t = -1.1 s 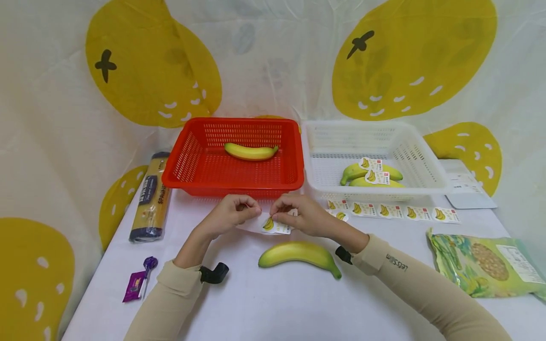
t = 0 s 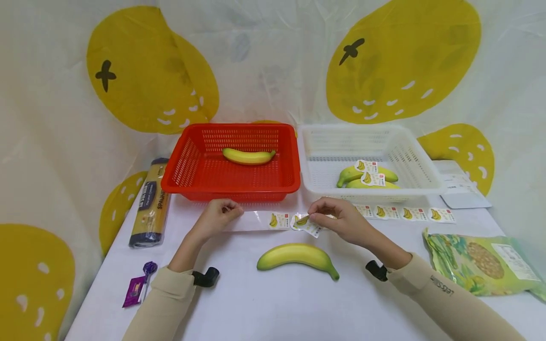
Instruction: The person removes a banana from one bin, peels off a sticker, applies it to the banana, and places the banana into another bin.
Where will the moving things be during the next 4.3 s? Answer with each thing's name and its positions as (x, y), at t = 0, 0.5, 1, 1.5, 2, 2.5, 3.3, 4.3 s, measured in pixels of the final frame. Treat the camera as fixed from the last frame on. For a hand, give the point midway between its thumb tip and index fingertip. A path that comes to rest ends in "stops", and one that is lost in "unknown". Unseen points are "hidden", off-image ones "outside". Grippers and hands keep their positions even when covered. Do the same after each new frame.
banana label sticker: (307, 224) (324, 226) (322, 229) (316, 238) (310, 245) (299, 247) (294, 251) (294, 249)
left hand: (247, 214) (243, 215) (250, 213) (296, 233) (299, 240) (289, 246) (281, 252) (292, 253)
right hand: (316, 219) (331, 219) (330, 221) (322, 229) (316, 236) (311, 245) (315, 254) (313, 257)

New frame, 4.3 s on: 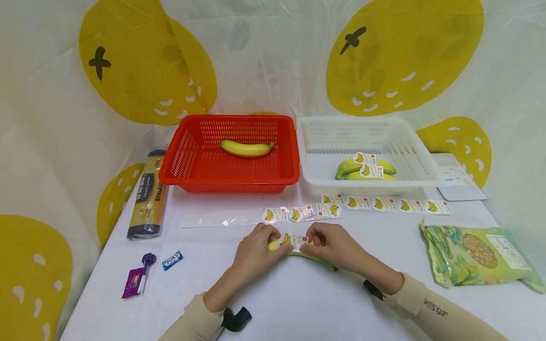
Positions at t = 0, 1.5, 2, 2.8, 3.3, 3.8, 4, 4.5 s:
yellow-green banana: (297, 247) (296, 244) (295, 234) (293, 236) (291, 233) (290, 231) (292, 228) (311, 192)
banana label sticker: (293, 242) (295, 240) (294, 229) (290, 230) (287, 227) (286, 226) (287, 223) (303, 186)
left hand: (291, 245) (283, 242) (280, 229) (277, 229) (273, 228) (272, 228) (273, 225) (288, 190)
right hand: (312, 249) (310, 246) (311, 238) (396, 162) (452, 171) stops

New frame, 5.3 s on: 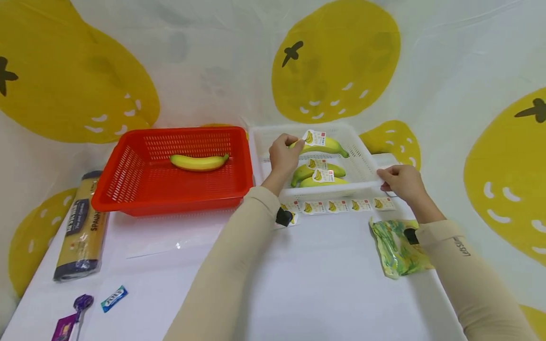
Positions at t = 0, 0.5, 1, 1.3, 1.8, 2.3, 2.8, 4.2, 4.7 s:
yellow-green banana: (320, 145) (321, 153) (321, 154) (320, 154) (316, 153) stops
banana label sticker: (315, 138) (316, 147) (317, 149) (316, 151) (311, 151) stops
left hand: (306, 140) (309, 147) (308, 150) (307, 151) (303, 147) (259, 174) (103, 213) (97, 203) (99, 204)
right hand: (385, 174) (385, 175) (384, 175) (384, 175) (385, 174) (384, 174) (384, 174) (324, 135) (199, 132)

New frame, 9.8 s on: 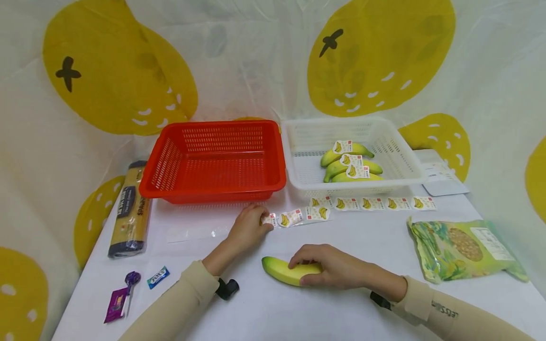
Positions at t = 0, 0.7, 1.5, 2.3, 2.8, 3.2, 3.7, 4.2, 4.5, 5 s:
banana label sticker: (290, 219) (287, 220) (295, 217) (294, 224) (295, 228) (294, 229) (295, 228) (294, 224) (299, 225) (305, 223)
clear sticker backing strip: (248, 225) (247, 229) (254, 220) (259, 221) (259, 229) (258, 229) (257, 228) (254, 228) (252, 228) (249, 228)
left hand: (276, 223) (271, 219) (277, 215) (275, 208) (280, 218) (280, 219) (279, 218) (276, 217) (274, 218) (271, 217)
right hand: (299, 278) (299, 280) (303, 207) (291, 220) (291, 222) (292, 225) (293, 223) (298, 222) (301, 219) (310, 219)

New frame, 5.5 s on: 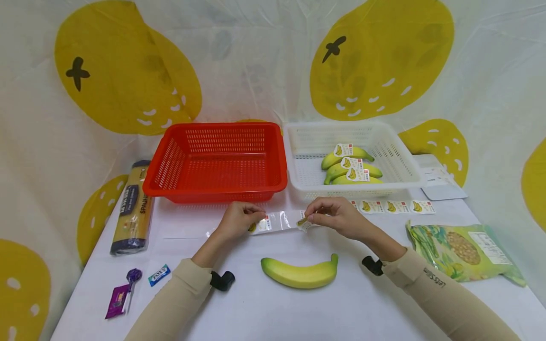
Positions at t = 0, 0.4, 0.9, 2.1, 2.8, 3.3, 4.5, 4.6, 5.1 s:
yellow banana: (299, 277) (299, 277) (299, 277) (299, 277) (299, 277) (302, 276) (301, 274) (302, 274) (295, 251)
banana label sticker: (307, 223) (309, 226) (308, 233) (303, 248) (304, 269) (304, 269) (302, 268) (303, 268) (298, 247)
left hand: (270, 217) (282, 214) (300, 225) (293, 247) (294, 274) (295, 274) (287, 268) (286, 268) (281, 246)
right hand: (314, 220) (314, 219) (311, 223) (323, 251) (322, 274) (318, 278) (319, 278) (320, 279) (315, 261)

